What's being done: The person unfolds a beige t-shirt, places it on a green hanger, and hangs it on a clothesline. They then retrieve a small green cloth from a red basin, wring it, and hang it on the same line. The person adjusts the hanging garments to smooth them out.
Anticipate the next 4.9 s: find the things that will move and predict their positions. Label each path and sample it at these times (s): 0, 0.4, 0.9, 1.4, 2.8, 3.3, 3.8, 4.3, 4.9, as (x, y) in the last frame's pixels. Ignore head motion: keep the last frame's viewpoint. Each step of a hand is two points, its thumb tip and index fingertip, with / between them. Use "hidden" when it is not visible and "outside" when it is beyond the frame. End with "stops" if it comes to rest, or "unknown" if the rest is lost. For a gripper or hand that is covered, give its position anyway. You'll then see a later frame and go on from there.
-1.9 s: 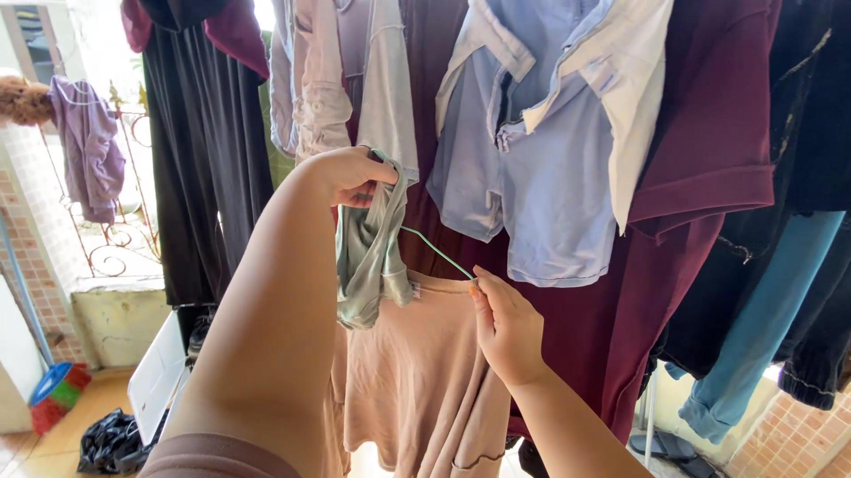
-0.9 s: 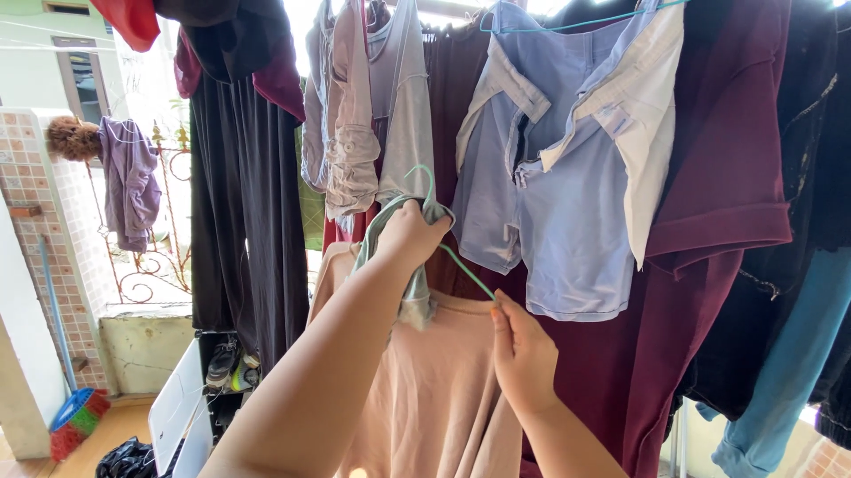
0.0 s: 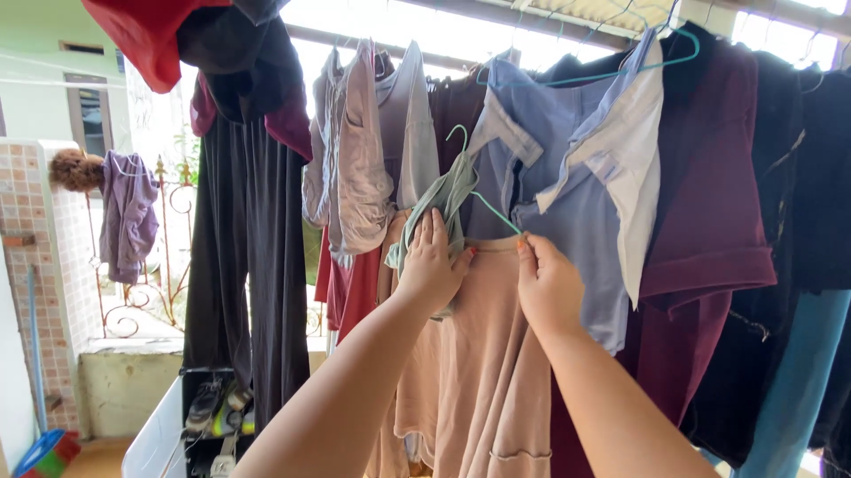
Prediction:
beige long-sleeved shirt: (472, 358) (513, 265) (532, 196) (519, 208) (527, 238) stops
green wire hanger: (473, 195) (530, 72) outside outside hidden hidden hidden hidden hidden
small pale green cloth: (439, 212) (477, 86) (492, 3) (483, 32) hidden hidden hidden hidden hidden
left hand: (471, 253)/(434, 212) (502, 153)/(463, 107) (506, 82)/(466, 37) (483, 116)/(450, 76) (389, 372)/(352, 331) (406, 417)/(362, 381) (437, 442)/(392, 399) (423, 456)/(382, 407) (370, 469)/(329, 413)
right hand: (520, 244)/(524, 239) (572, 84)/(579, 92) outside outside/(583, 19) (444, 361)/(462, 324) (452, 393)/(468, 358) (459, 422)/(473, 380) (443, 435)/(458, 390) (372, 453)/(395, 400)

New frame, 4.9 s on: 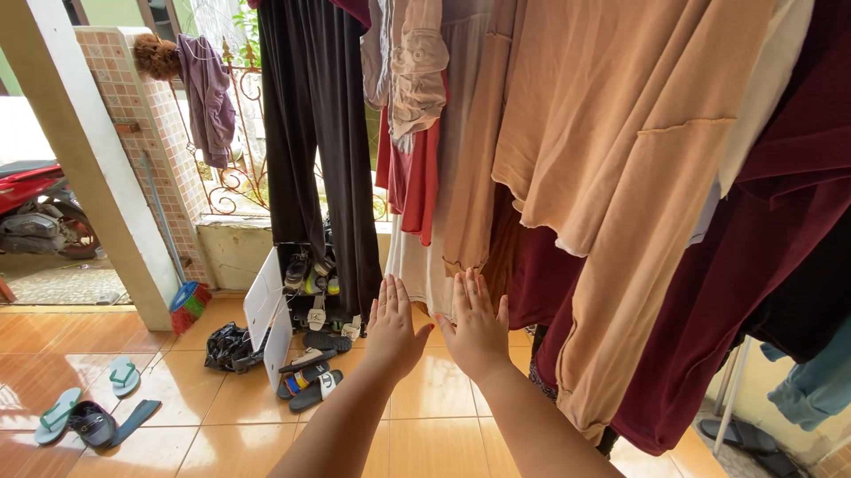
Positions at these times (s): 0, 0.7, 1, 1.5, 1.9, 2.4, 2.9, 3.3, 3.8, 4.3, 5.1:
beige cargo shorts: (418, 73) (418, 73) (418, 73) (418, 73) (418, 73) (418, 73) (418, 73) (418, 73) (425, 28) (425, 27) (415, 25)
left hand: (433, 328)/(399, 282) (418, 324)/(384, 278) (428, 290)/(395, 246) (428, 272)/(407, 225) (418, 215)/(408, 173) (420, 181)/(418, 140) (432, 28)/outside outside outside outside outside
right hand: (436, 316)/(457, 276) (418, 314)/(438, 277) (424, 281)/(442, 241) (423, 256)/(438, 216) (418, 212)/(429, 172) (428, 178)/(428, 141) (436, 33)/outside outside outside outside outside

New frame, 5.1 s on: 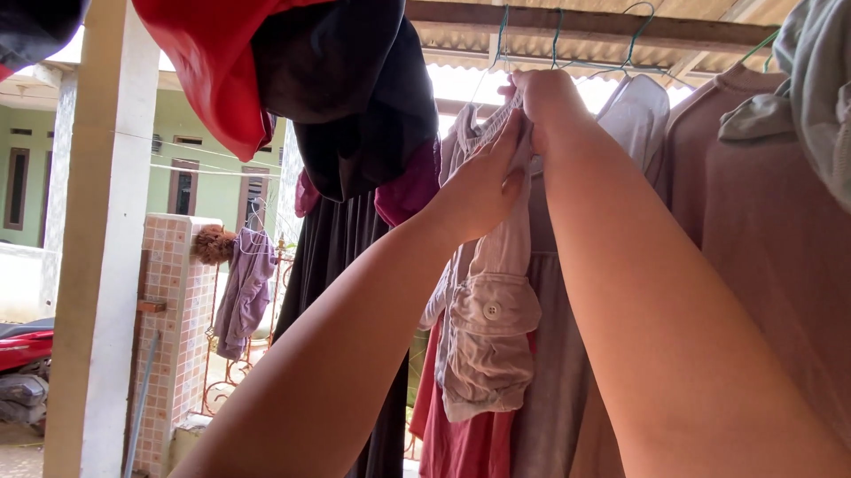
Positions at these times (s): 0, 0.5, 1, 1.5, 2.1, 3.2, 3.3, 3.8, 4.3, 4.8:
beige cargo shorts: (489, 272) (458, 254) (392, 284) (402, 289) (410, 287) (443, 295) stops
red printed tank top: (465, 438) (465, 438) (465, 438) (465, 438) (484, 300) (462, 416) stops
long light grey dress: (565, 332) (565, 332) (565, 332) (565, 332) (565, 332) (541, 277) (537, 281) outside stops
left hand: (515, 173)/(514, 109) (481, 171)/(497, 103) (433, 177)/(435, 128) (445, 178)/(440, 112) (421, 184)/(449, 120) (506, 174)/(511, 116) (502, 180)/(510, 124) (496, 206)/(499, 154) (442, 288)/(454, 284) (417, 372)/(431, 369)
right hand: (515, 69)/(498, 94) (487, 60)/(479, 69) (435, 87)/(431, 112) (441, 80)/(445, 68) (520, 71)/(509, 91) (623, 111)/(594, 81) (613, 102)/(589, 80) (526, 135)/(546, 87) (576, 258)/(566, 170) (554, 347)/(562, 280)

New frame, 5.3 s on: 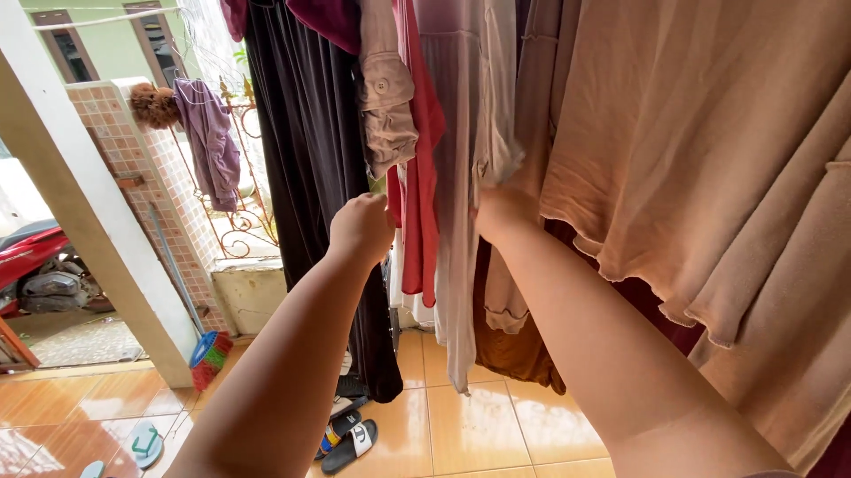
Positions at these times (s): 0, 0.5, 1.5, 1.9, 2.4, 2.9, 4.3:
beige long-sleeved shirt: (705, 146) (705, 146) (705, 146) (705, 146) (705, 146) (705, 146) (756, 186)
beige cargo shorts: (386, 93) (389, 79) (383, 104) (386, 90) (385, 95) (390, 126) (390, 126)
left hand: (388, 217)/(385, 212) (398, 178)/(397, 163) (396, 184)/(393, 184) (392, 177)/(361, 153) (394, 179)/(388, 177) (413, 240)/(413, 240) (506, 300)/(517, 320)
right hand: (475, 208)/(482, 199) (417, 140)/(426, 144) (408, 181)/(406, 169) (392, 156)/(394, 162) (403, 171)/(397, 176) (434, 250)/(461, 220) (508, 305)/(509, 310)

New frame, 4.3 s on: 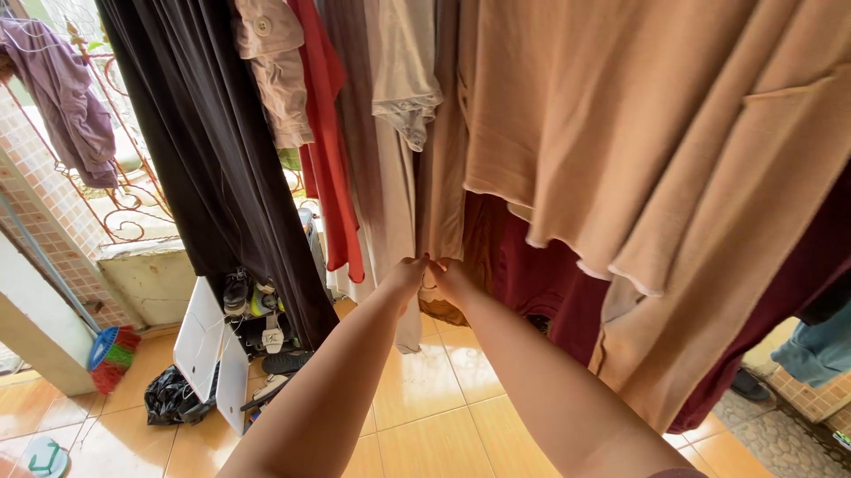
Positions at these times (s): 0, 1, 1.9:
beige long-sleeved shirt: (625, 133) (608, 175) (562, 168)
left hand: (423, 257)/(435, 275) (608, 382)/(553, 379) (830, 416)/(761, 417)
right hand: (426, 261)/(429, 266) (590, 420)/(584, 393) (818, 426)/(806, 423)

